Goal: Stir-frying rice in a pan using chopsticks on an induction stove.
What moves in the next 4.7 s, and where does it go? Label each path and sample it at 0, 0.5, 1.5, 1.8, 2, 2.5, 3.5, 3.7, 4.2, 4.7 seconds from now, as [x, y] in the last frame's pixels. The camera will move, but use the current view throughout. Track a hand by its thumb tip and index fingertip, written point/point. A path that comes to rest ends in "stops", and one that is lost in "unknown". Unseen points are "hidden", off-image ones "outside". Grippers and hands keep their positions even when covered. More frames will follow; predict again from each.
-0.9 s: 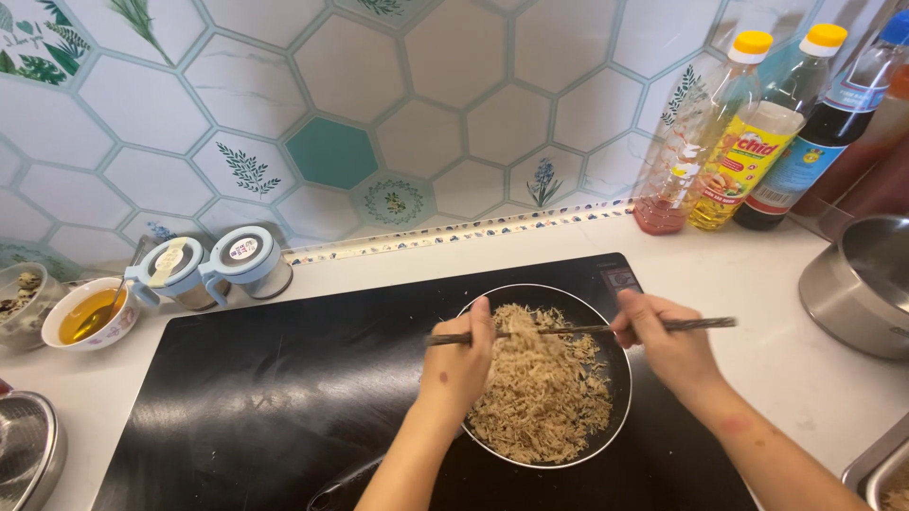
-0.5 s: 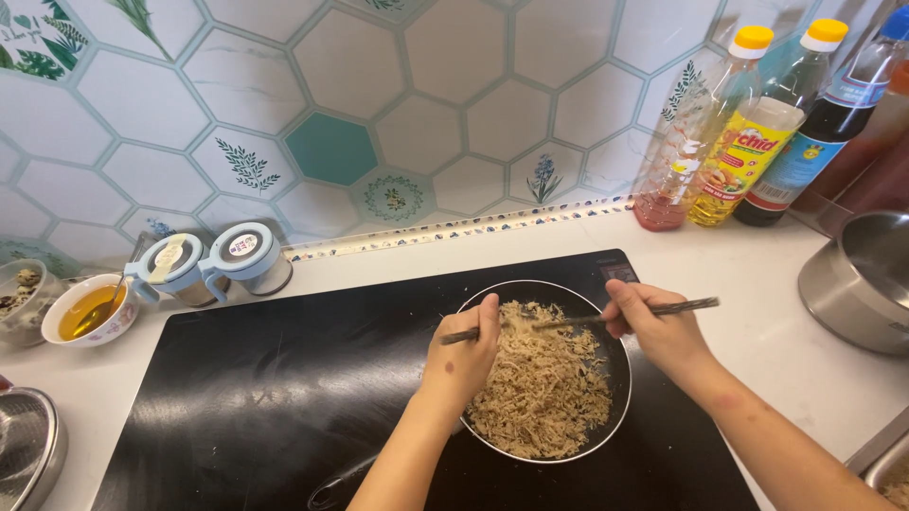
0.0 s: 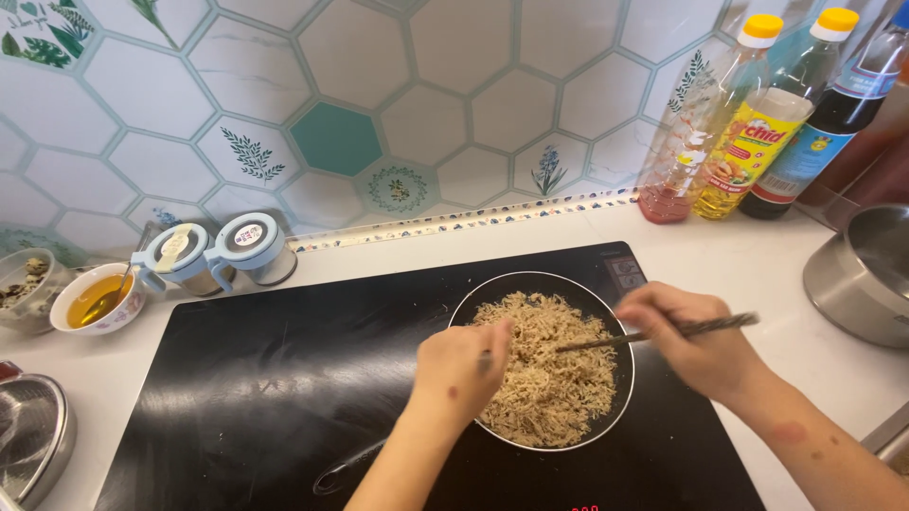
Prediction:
dark wooden chopstick: [656, 334] [635, 365] [655, 350] [606, 391] [630, 328] [610, 400] [613, 308] [592, 335] [603, 324] [655, 318]
dark wooden chopstick: [487, 358] [650, 375] [668, 361] [621, 403] [660, 344] [630, 412] [628, 320] [623, 349] [628, 337] [685, 332]
left hand: [506, 317]/[492, 359] [439, 392]/[409, 360] [504, 356]/[505, 331] [447, 389]/[434, 386] [432, 420]/[410, 411] stops
right hand: [626, 315]/[622, 318] [637, 361]/[629, 367] [641, 351]/[642, 352] [599, 406]/[602, 397] [639, 333]/[639, 333] [606, 412]/[608, 408] [615, 310]/[617, 311] [608, 334]/[609, 343] [614, 328]/[620, 332] [666, 322]/[668, 323]

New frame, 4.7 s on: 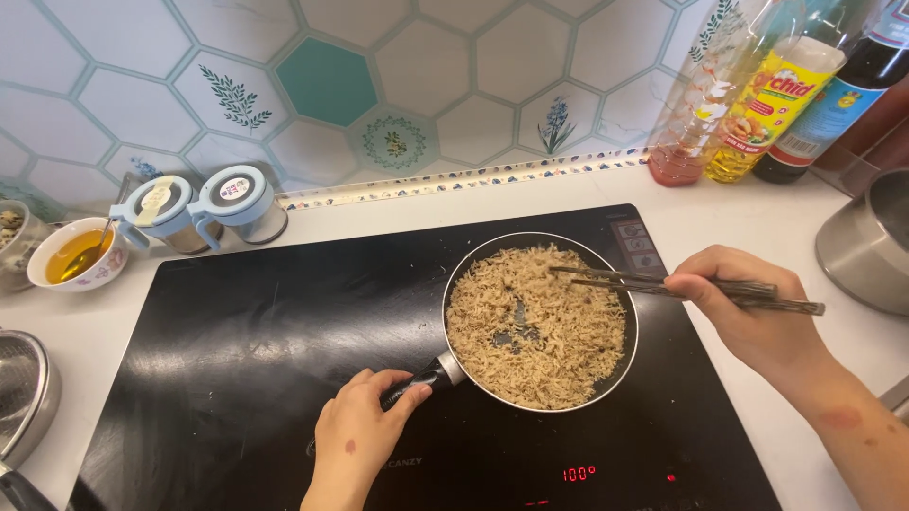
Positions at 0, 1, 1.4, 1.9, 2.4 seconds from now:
dark wooden chopstick: [662, 280] [686, 343] [656, 267] [621, 296] [590, 268]
dark wooden chopstick: [693, 294] [708, 348] [677, 277] [643, 309] [608, 282]
right hand: [673, 283]/[675, 285] [697, 345]/[702, 346] [659, 271]/[664, 272] [626, 287]/[624, 295] [584, 265]/[595, 272]

